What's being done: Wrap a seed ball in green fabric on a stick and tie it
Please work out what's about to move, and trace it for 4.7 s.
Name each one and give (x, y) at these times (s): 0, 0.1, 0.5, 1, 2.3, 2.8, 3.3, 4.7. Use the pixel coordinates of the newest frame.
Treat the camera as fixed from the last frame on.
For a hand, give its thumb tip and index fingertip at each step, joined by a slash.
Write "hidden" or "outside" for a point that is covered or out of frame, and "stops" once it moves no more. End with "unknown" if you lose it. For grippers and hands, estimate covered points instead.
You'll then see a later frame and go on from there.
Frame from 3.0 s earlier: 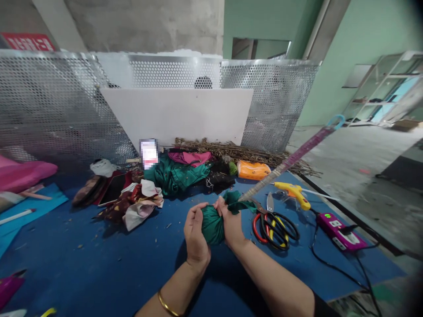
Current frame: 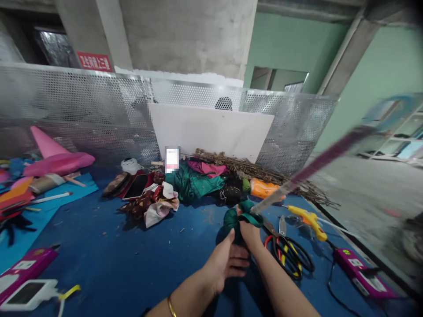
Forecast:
green fabric-wrapped ball on a stick: hidden (233, 224) (242, 229) (243, 224) (227, 224) (225, 222) (223, 220) (228, 225)
left hand: (234, 226)/(248, 255) (244, 233)/(243, 260) (235, 227)/(239, 218) (223, 218)/(216, 229) (232, 238)/(228, 243) unknown

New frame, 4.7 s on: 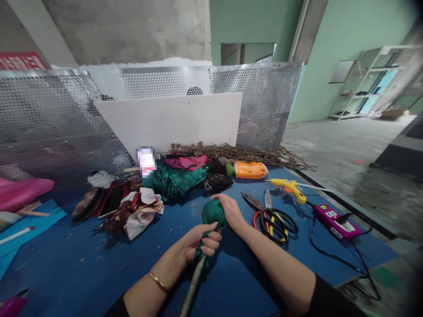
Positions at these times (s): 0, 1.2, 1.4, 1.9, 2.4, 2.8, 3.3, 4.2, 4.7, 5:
green fabric-wrapped ball on a stick: (214, 215) (200, 205) (200, 205) (202, 206) (201, 206) (201, 205) (202, 204) (217, 216) (219, 222) (220, 222)
left hand: (219, 223)/(216, 230) (201, 207)/(210, 212) (202, 210)/(209, 214) (203, 210)/(211, 216) (203, 211)/(212, 216) (205, 212)/(213, 215) (205, 212)/(207, 216) (225, 225)/(220, 235) (226, 237)/(220, 244) (227, 238)/(227, 231)
right hand: (222, 194)/(213, 198) (219, 205)/(218, 207) (211, 215)/(209, 213) (213, 220)/(215, 225) (206, 223)/(206, 228) (200, 237)/(198, 240) (205, 232)/(196, 231) (221, 203)/(217, 189) (212, 210)/(212, 211) (212, 207)/(212, 211)

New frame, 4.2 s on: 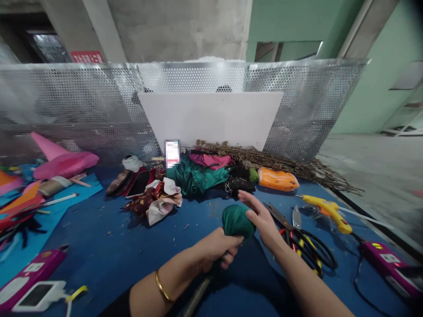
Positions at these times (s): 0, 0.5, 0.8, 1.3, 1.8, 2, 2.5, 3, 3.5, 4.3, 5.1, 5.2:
green fabric-wrapped ball on a stick: (237, 222) (238, 230) (239, 230) (238, 232) (245, 234) (250, 228) (251, 239) (248, 239) (241, 208) (241, 198) (248, 214) (253, 219)
left hand: (246, 235)/(238, 244) (244, 247)/(237, 254) (246, 249)/(246, 241) unknown
right hand: (245, 210)/(241, 194) (234, 215)/(232, 215) (234, 212)/(232, 215) (232, 218)/(232, 213) (230, 222)/(231, 217) (235, 213)/(236, 214) (244, 217)/(238, 218) (241, 220)/(241, 232) (269, 224)/(265, 225) (244, 212)/(242, 218) (261, 213)/(262, 196) (257, 211)/(251, 193)

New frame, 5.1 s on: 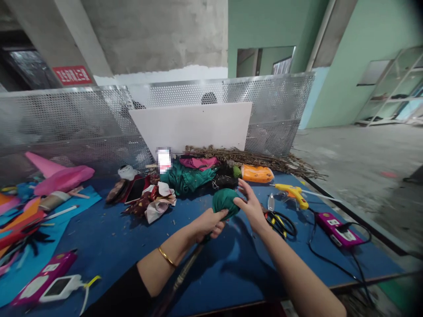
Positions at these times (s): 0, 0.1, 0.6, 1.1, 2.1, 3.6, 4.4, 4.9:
green fabric-wrapped ball on a stick: (226, 203) (230, 206) (236, 210) (225, 220) (225, 204) (209, 159) (201, 228) (196, 229)
left hand: (232, 208)/(225, 220) (235, 211)/(225, 222) (236, 225)/(231, 222) (223, 232)/(223, 232) (227, 219)/(222, 218) (182, 161)/(186, 153) (201, 221)/(202, 214) (193, 213)/(197, 212)
right hand: (235, 200)/(237, 188) (231, 199)/(228, 187) (239, 206)/(232, 197) (216, 210)/(219, 212) (232, 208)/(236, 200) (204, 176)/(210, 181) (214, 236)/(209, 228) (213, 233)/(209, 228)

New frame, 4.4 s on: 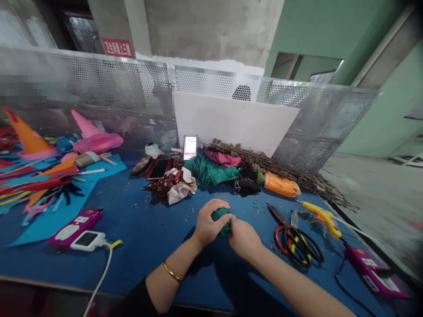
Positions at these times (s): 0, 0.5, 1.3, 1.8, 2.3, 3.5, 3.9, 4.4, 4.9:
green fabric-wrapped ball on a stick: (223, 221) (219, 221) (222, 215) (230, 212) (229, 211) (238, 200) (228, 200) (230, 192) (223, 191)
left hand: (229, 215)/(230, 208) (220, 205)/(223, 204) (231, 211)/(225, 200) (221, 166)/(222, 164) (216, 145)/(214, 141) (241, 190)/(238, 181) (238, 198)/(233, 189) (239, 197)/(225, 184) (233, 197)/(237, 195)
right hand: (233, 233)/(228, 224) (234, 230)/(229, 224) (235, 230)/(230, 222) (247, 222)/(241, 218) (247, 223)/(240, 213) (250, 216)/(247, 208) (241, 215)/(237, 210) (238, 206)/(236, 204) (229, 205)/(229, 202)

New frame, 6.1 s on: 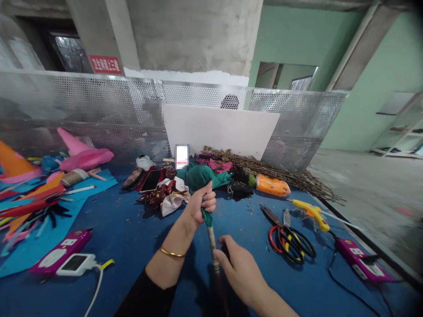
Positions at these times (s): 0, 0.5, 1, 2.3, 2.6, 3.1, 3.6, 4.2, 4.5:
green fabric-wrapped ball on a stick: (200, 180) (257, 190) (259, 216) (241, 88) (179, 122) (184, 155) (240, 156) (232, 228) (233, 229)
left hand: (216, 182)/(207, 195) (259, 204)/(254, 205) (245, 227)/(242, 230) (254, 122)/(251, 132) (200, 124)/(191, 142) (203, 160)/(196, 169) (242, 173)/(232, 178) (221, 233)/(220, 234) (222, 233)/(221, 236)
right hand: (221, 245)/(219, 245) (294, 198)/(283, 188) (254, 226)/(258, 197) (240, 200)/(234, 185) (229, 224)/(221, 219) (231, 244)/(221, 249) (261, 211)/(262, 191) (226, 218)/(227, 216) (229, 217)/(226, 209)

